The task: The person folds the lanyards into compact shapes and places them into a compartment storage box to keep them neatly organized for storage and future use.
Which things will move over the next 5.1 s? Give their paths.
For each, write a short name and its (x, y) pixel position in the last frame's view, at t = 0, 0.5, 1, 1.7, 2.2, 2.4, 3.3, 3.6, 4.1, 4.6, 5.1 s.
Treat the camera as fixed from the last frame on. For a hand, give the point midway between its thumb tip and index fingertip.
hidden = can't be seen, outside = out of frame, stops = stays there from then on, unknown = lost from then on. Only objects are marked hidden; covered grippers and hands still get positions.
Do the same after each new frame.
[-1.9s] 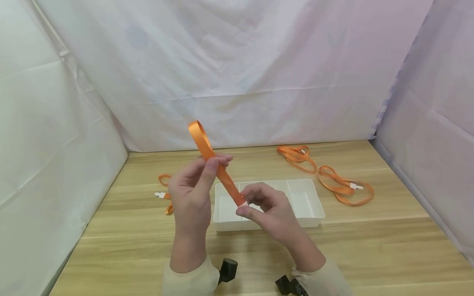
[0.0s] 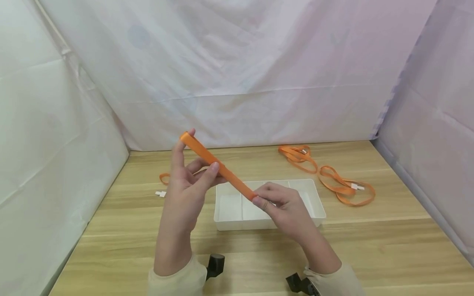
orange lanyard with white clip: (218, 166) (220, 165) (247, 179) (271, 194) (274, 193) (274, 188) (244, 178) (245, 176) (242, 178) (243, 178) (244, 182)
left hand: (206, 149) (208, 149) (239, 175) (264, 183) (265, 187) (263, 193) (241, 165) (242, 162) (236, 161) (237, 159) (240, 162)
right hand: (252, 203) (251, 201) (260, 188) (267, 179) (268, 180) (270, 178) (245, 196) (247, 196) (246, 199) (245, 194) (248, 199)

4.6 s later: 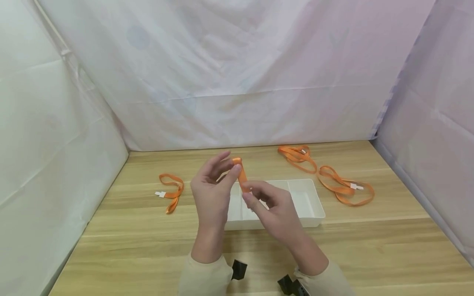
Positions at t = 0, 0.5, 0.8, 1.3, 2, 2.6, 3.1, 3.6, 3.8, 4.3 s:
orange lanyard with white clip: (242, 178) (243, 181) (244, 181) (252, 182) (259, 182) (261, 178) (260, 180) (264, 178) (265, 176) hidden
left hand: (236, 159) (239, 162) (241, 164) (249, 169) (256, 175) (259, 178) (261, 179) stops
right hand: (244, 193) (247, 198) (246, 197) (253, 187) (259, 181) (260, 179) (258, 183) (262, 180) (262, 180) unknown

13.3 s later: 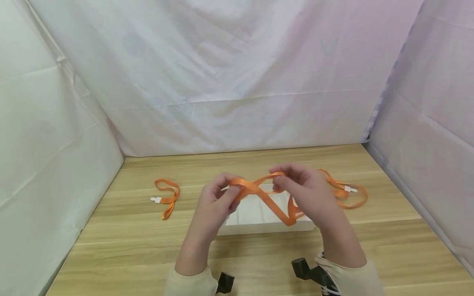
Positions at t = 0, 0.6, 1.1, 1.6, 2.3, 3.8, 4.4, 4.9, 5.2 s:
orange lanyard with white clip: (261, 192) (255, 194) (248, 209) (254, 205) (262, 215) (266, 222) (269, 225) (271, 221) (272, 221)
left hand: (243, 188) (242, 187) (246, 185) (242, 196) (257, 199) (247, 184) (243, 181) (246, 181) (255, 184)
right hand: (273, 175) (276, 174) (242, 202) (267, 177) (270, 173) (257, 190) (252, 196) (259, 186) (262, 185)

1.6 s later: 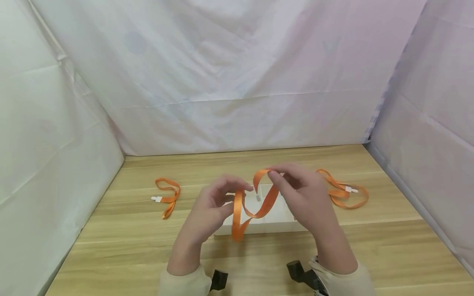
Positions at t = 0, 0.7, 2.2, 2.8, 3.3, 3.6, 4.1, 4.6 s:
orange lanyard with white clip: (256, 206) (263, 215) (268, 222) (270, 225) (272, 222) (273, 221) (273, 215) (271, 201)
left hand: (243, 196) (259, 200) (248, 184) (244, 181) (248, 181) (256, 184) (260, 200) (279, 217)
right hand: (268, 178) (272, 173) (259, 190) (254, 197) (261, 187) (263, 186) (267, 179) (273, 176)

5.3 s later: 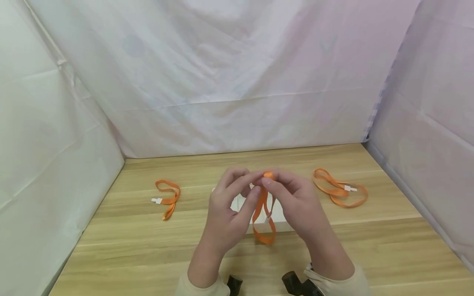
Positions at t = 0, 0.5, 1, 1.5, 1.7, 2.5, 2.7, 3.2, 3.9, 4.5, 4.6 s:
orange lanyard with white clip: (264, 206) (261, 202) (262, 201) (267, 197) (270, 195) (270, 193) (271, 190) (270, 190) (266, 194) stops
left hand: (262, 184) (254, 184) (267, 190) (273, 197) (275, 200) (278, 206) (279, 210) (271, 200) (261, 180) stops
right hand: (260, 183) (258, 176) (255, 176) (262, 171) (262, 168) (261, 168) (262, 166) (263, 166) (257, 173) stops

